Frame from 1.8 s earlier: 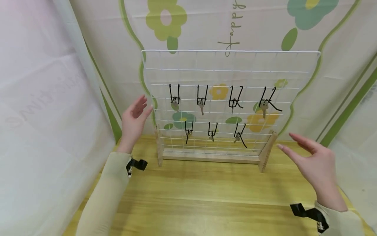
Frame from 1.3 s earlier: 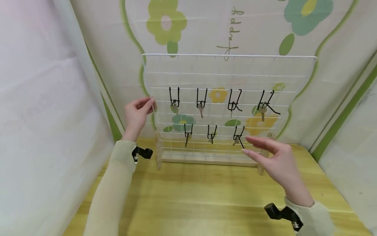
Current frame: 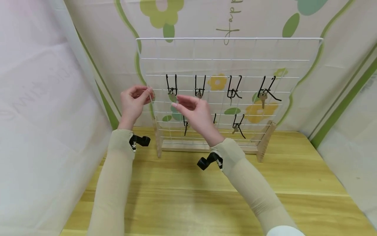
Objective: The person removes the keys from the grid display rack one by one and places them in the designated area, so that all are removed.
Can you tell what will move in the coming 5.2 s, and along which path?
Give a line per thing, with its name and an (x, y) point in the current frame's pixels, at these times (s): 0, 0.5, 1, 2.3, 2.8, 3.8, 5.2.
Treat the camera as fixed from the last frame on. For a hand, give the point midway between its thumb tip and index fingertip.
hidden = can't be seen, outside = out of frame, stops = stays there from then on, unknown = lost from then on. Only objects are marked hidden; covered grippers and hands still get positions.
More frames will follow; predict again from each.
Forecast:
silver key: (172, 98) (171, 97) (170, 99) (168, 117) (167, 144) (167, 169) (165, 171)
right hand: (174, 100) (170, 95) (169, 90) (169, 109) (169, 141) (168, 165) (165, 171)

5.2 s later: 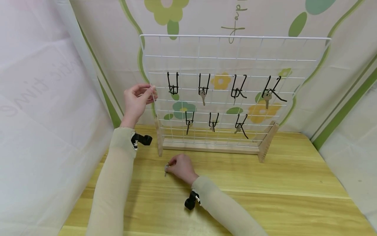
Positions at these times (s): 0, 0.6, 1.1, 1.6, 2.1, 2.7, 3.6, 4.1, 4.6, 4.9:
silver key: (203, 96) (203, 96) (203, 96) (203, 98) (202, 98) (202, 100) (201, 119) (191, 150) (181, 168) (177, 171)
right hand: (166, 169) (170, 145) (203, 100) (203, 93) (205, 89) (205, 91) (204, 111) (191, 144) (184, 163) (179, 167)

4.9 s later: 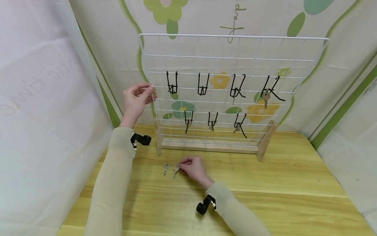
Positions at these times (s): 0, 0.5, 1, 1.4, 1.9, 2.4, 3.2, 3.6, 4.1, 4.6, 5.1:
right hand: (178, 167) (177, 166) (176, 165) (182, 158) (208, 131) (242, 105) (238, 93) (235, 92) (234, 92) (234, 90) (238, 92)

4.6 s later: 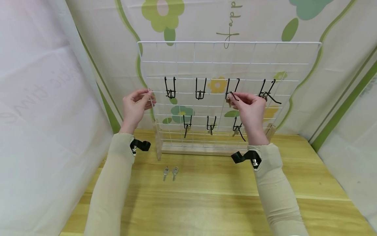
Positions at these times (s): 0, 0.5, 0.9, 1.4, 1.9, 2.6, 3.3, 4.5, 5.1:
silver key: (230, 103) (231, 104) (234, 106) (243, 110) (215, 146) (190, 175) (187, 174) stops
right hand: (231, 94) (235, 96) (240, 100) (251, 101) (218, 141) (192, 170) (187, 169) (187, 170) (205, 162)

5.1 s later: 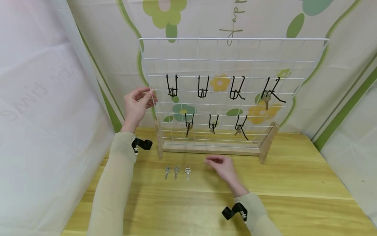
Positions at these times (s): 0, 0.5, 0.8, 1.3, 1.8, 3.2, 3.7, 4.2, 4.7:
silver key: (267, 100) (267, 100) (267, 100) (267, 101) (265, 102) (282, 110) (281, 120) (249, 140) (223, 151)
right hand: (207, 161) (257, 139) (275, 118) (271, 98) (270, 94) (292, 101) (297, 111) (255, 131) (225, 144)

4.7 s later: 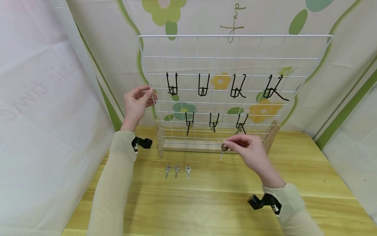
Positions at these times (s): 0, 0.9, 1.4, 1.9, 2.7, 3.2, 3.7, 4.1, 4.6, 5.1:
silver key: (223, 150) (200, 172) stops
silver key: (191, 125) (191, 125) (191, 125) (191, 125) (191, 125) (191, 125) (191, 127) (191, 128) (191, 135) (188, 140)
right hand: (226, 143) (198, 166) (196, 167) (195, 167) (194, 139) (191, 127) (190, 124) (190, 125) (191, 130) (191, 135)

